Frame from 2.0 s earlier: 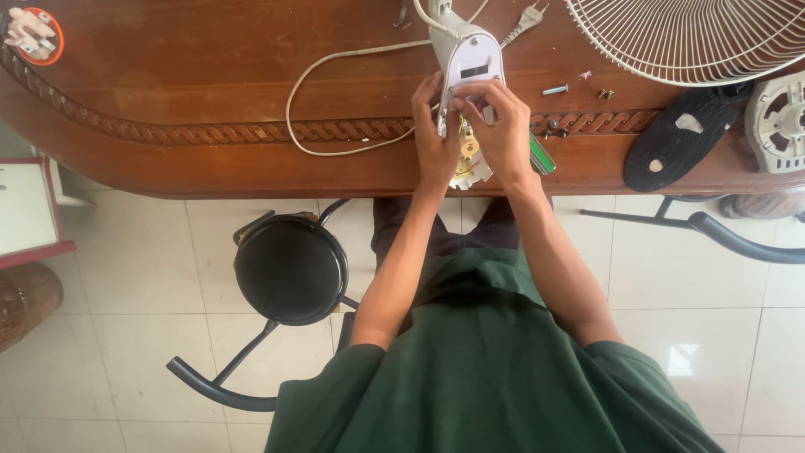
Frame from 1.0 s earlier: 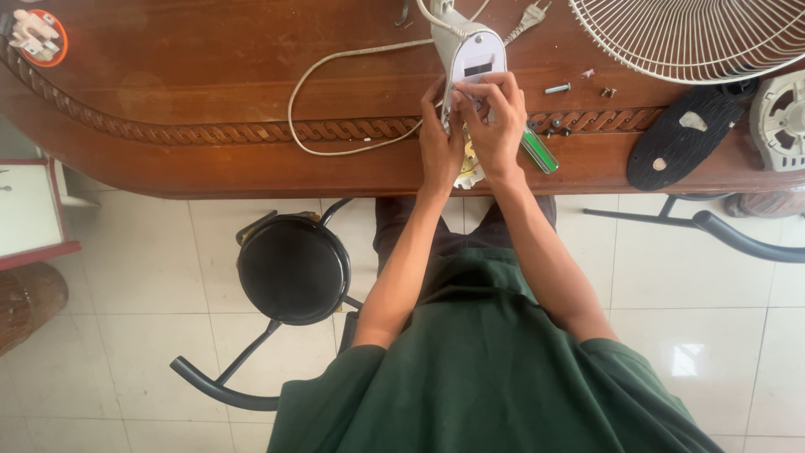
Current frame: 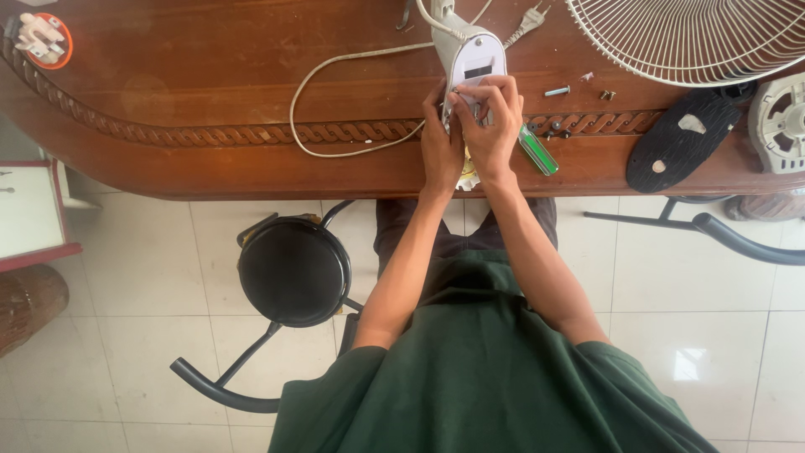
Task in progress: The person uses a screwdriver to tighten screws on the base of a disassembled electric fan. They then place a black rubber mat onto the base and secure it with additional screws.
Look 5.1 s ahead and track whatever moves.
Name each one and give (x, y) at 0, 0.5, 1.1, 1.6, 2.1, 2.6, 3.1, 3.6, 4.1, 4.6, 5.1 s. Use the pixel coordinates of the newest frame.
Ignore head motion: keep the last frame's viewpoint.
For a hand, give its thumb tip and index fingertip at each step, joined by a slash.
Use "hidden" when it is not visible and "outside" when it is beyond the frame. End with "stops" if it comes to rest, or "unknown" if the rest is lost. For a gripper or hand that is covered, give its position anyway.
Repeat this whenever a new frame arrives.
left hand: (455, 108)/(443, 81) (456, 107)/(443, 82) (457, 105)/(444, 82) (456, 107)/(443, 82) (457, 108)/(444, 84) (468, 113)/(444, 83) stops

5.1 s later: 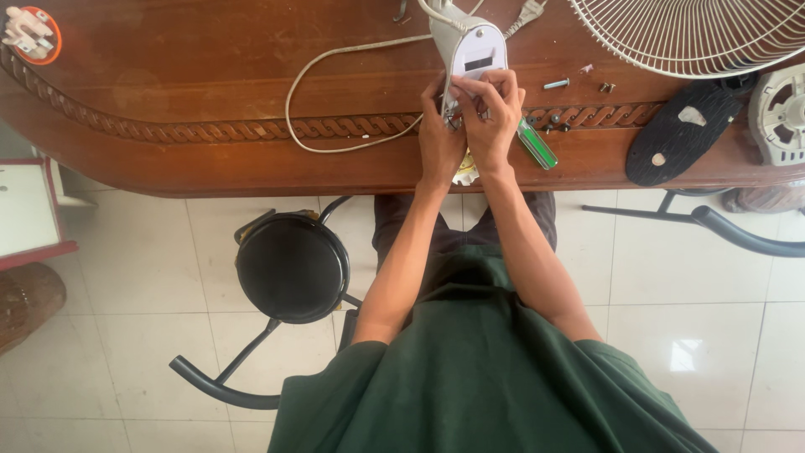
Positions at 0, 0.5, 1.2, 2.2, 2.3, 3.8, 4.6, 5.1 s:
green-handled screwdriver: (527, 133) (527, 133) (541, 133) (538, 188) (513, 192) (429, 193) (424, 198) (430, 207)
left hand: (469, 106)/(442, 75) (480, 106)/(445, 76) (465, 135)/(439, 105) (507, 195)/(481, 166) (511, 196)/(492, 172) (499, 171)/(480, 152) (507, 170)/(488, 146) (496, 170)/(499, 146)
right hand: (452, 92)/(457, 81) (491, 113)/(505, 97) (532, 161)/(549, 144) (537, 223)/(564, 212) (515, 218)/(542, 206) (476, 200)/(502, 174) (477, 216)/(512, 190) (489, 221)/(507, 187)

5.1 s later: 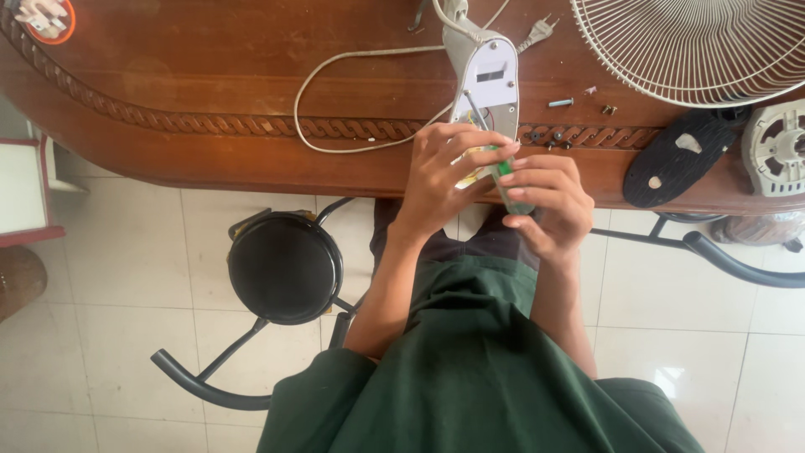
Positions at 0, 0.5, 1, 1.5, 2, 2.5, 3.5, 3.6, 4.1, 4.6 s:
white fan base housing: (484, 94) (484, 94) (484, 94) (484, 94) (484, 94) (484, 94) (484, 94) (484, 94) (484, 94) (514, 85)
green-handled screwdriver: (499, 157) (499, 155) (498, 157) (496, 159) (501, 158) (494, 159) (495, 159) (496, 159) (496, 159) (541, 140)
left hand: (505, 173)/(510, 149) (503, 177)/(487, 162) (507, 183)/(497, 157) (508, 178)/(494, 159) (513, 181)/(505, 147) (510, 173)/(490, 156) (514, 177)/(502, 147) (513, 178)/(489, 161) (494, 172)/(494, 152) (530, 156)/(496, 104)
right hand: (496, 222)/(515, 190) (492, 221)/(517, 191) (505, 221)/(535, 192) (494, 232)/(536, 196) (521, 218)/(541, 194) (499, 224)/(524, 202) (501, 223)/(530, 204) (498, 225)/(533, 204) (512, 216)/(524, 195) (532, 193)/(554, 176)

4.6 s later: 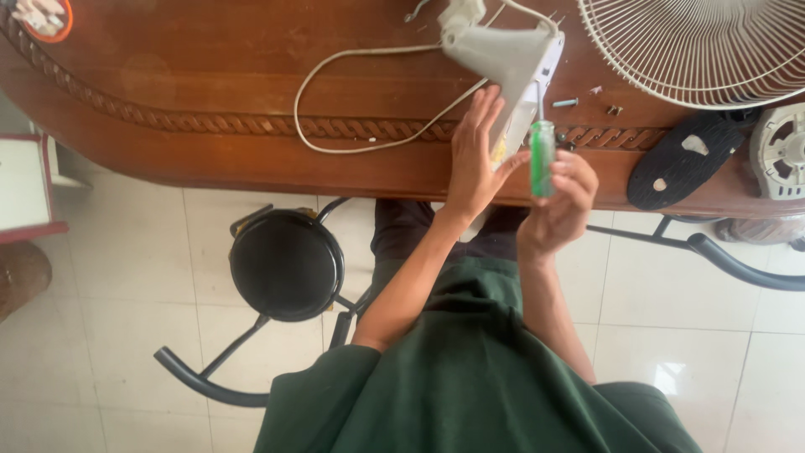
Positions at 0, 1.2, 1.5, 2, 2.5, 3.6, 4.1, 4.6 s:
white fan base housing: (514, 83) (480, 99) (459, 103) (460, 107) (483, 103) stops
green-handled screwdriver: (542, 141) (566, 133) (557, 130) (534, 155) (528, 163) (515, 157) (508, 153) (508, 153)
small silver screw: hidden (451, 105) (451, 105) (451, 105) (468, 103) (460, 105) stops
left hand: (530, 156)/(496, 103) (442, 146)/(441, 116) (426, 152)/(425, 126) (432, 155)/(429, 128) (448, 148)/(447, 119) stops
right hand: (532, 195)/(555, 177) (641, 174)/(644, 141) (626, 164)/(615, 129) (567, 195)/(590, 172) (546, 211)/(573, 197) (525, 190)/(555, 185) (559, 214)/(538, 175) (533, 211)/(554, 175)

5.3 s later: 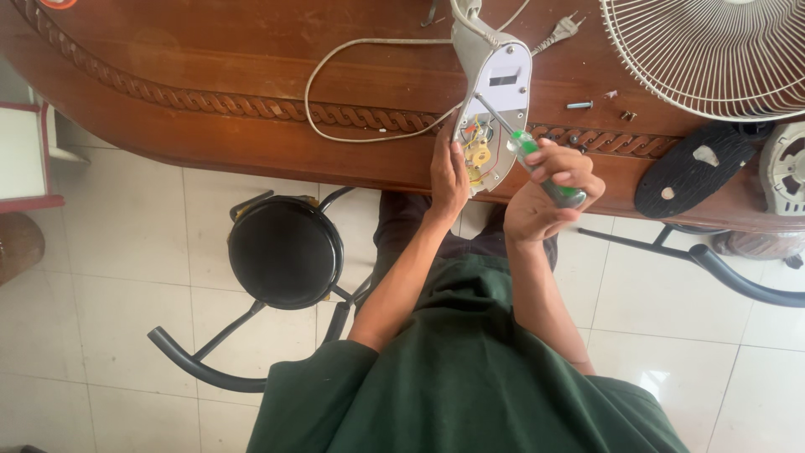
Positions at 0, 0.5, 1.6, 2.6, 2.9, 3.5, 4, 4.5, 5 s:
white fan base housing: (492, 98) (490, 99) (490, 99) (496, 99) (498, 98) (503, 97) (512, 94) stops
green-handled screwdriver: (526, 148) (522, 152) (527, 151) (526, 154) (531, 157) (540, 157) (579, 133) (573, 140) (585, 131)
small silver screw: (478, 96) (476, 96) (477, 95) (483, 95) (486, 93) (493, 94) (504, 88) stops
left hand: (455, 142)/(456, 113) (454, 143)/(456, 114) (460, 142)/(454, 113) (496, 119)/(468, 88) (500, 117)/(472, 87) (492, 107)/(476, 87) (507, 105)/(484, 84) (511, 105)/(488, 87) (513, 104)/(489, 89)
right hand: (576, 221)/(561, 177) (543, 216)/(566, 179) (561, 209)/(577, 179) (553, 228)/(565, 188) (564, 229)/(568, 200) (562, 218)/(577, 180) (621, 186)/(628, 141) (588, 178)/(581, 126) (600, 163)/(601, 125)

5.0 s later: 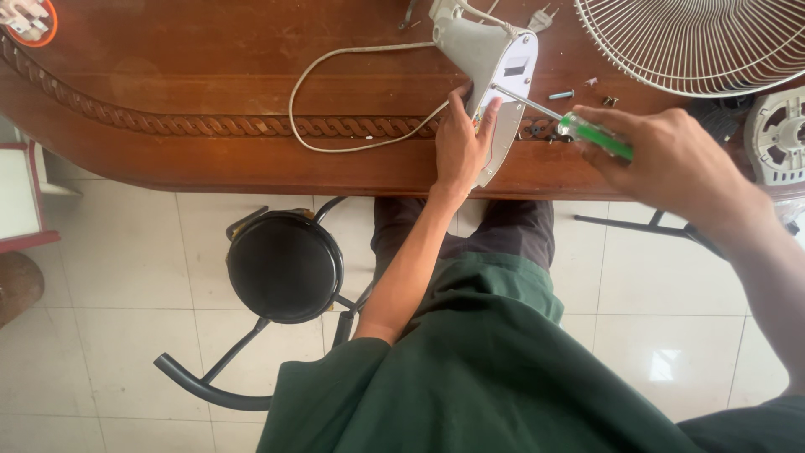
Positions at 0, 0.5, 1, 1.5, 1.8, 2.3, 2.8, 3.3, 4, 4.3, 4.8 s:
green-handled screwdriver: (572, 123) (575, 117) (579, 109) (576, 116) (581, 111) (582, 110) (591, 105) (587, 110) (582, 119) stops
right hand: (589, 153)/(587, 116) (593, 130)/(606, 110) (595, 133)/(607, 99) (576, 141)/(592, 95) (584, 129)/(606, 92) (593, 116)/(614, 105) (607, 129)/(611, 98) (595, 133)/(621, 95) (605, 107)/(609, 128) (586, 130)/(607, 121) (583, 136)/(603, 89)

